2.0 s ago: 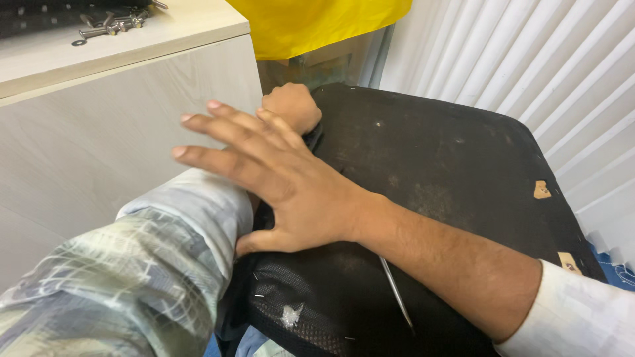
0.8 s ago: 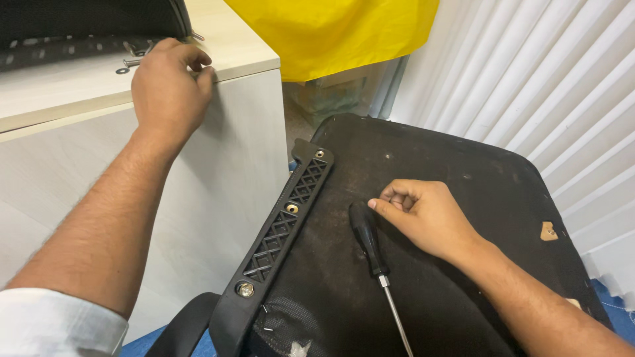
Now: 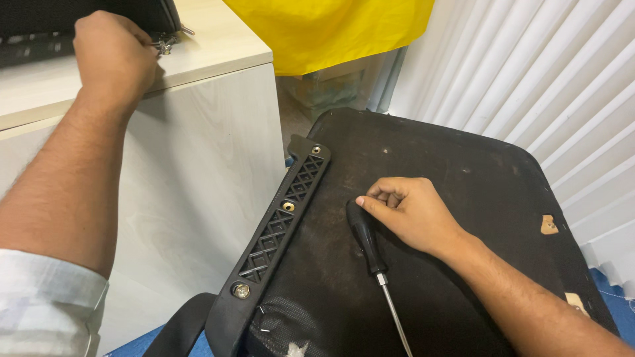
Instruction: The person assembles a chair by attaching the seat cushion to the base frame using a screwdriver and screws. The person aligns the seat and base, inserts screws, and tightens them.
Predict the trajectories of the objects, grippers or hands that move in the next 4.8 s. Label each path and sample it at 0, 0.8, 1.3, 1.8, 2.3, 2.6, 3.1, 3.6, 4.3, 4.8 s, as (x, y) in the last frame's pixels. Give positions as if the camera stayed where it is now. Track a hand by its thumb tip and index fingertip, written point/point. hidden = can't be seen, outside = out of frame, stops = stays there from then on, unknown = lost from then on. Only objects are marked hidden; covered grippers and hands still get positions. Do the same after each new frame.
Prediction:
silver screw: hidden hidden hidden hidden (129, 56) (119, 46) (218, 96) (333, 147) (342, 148) (347, 142)
left hand: (149, 53)/(148, 44) (153, 54)/(147, 43) (140, 57)/(137, 43) (113, 66)/(108, 49) (124, 61)/(114, 52) (117, 52)/(110, 48) (237, 94)/(233, 92) (331, 147)/(329, 152) (317, 123)/(321, 148) (324, 133)/(334, 148)
right hand: (361, 203)/(367, 205) (361, 201)/(366, 206) (361, 202)/(366, 207) (362, 203)/(369, 208) (363, 203)/(368, 208) (362, 202)/(368, 209) (349, 173)/(349, 169) (328, 156)/(339, 146) (344, 151)/(340, 147) (346, 145)/(345, 144)

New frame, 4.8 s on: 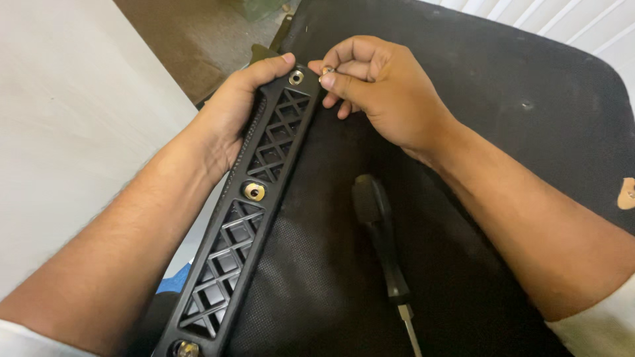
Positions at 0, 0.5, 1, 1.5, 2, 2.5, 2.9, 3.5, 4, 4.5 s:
black-handled screwdriver: (401, 300) (401, 300) (401, 300) (401, 300) (401, 300) (401, 300) (401, 300) (401, 300) (401, 300) (402, 321)
silver screw: (326, 71) (330, 80) (325, 86) (326, 71) (325, 78) (296, 85) (298, 80) (300, 88) (297, 79) (298, 85)
black plastic armrest with lattice bracket: (243, 215) (244, 218) (243, 225) (244, 225) (246, 227) (249, 221) (253, 212) (255, 216) (247, 207) (248, 203)
left hand: (287, 57)/(307, 81) (292, 63)/(308, 85) (284, 78)/(307, 91) (259, 40)/(304, 86) (279, 53)/(298, 86) (285, 56)/(303, 89) (272, 56)/(273, 50) (283, 67)/(288, 66) (291, 75)/(263, 49) (293, 79)/(300, 107)
right hand: (326, 77)/(325, 76) (328, 85)/(330, 84) (322, 92)/(323, 89) (322, 72)/(323, 74) (323, 82)/(328, 87) (297, 80)/(300, 81) (294, 71)/(304, 75) (302, 80)/(309, 77) (322, 84)/(330, 97) (351, 252)/(372, 194)

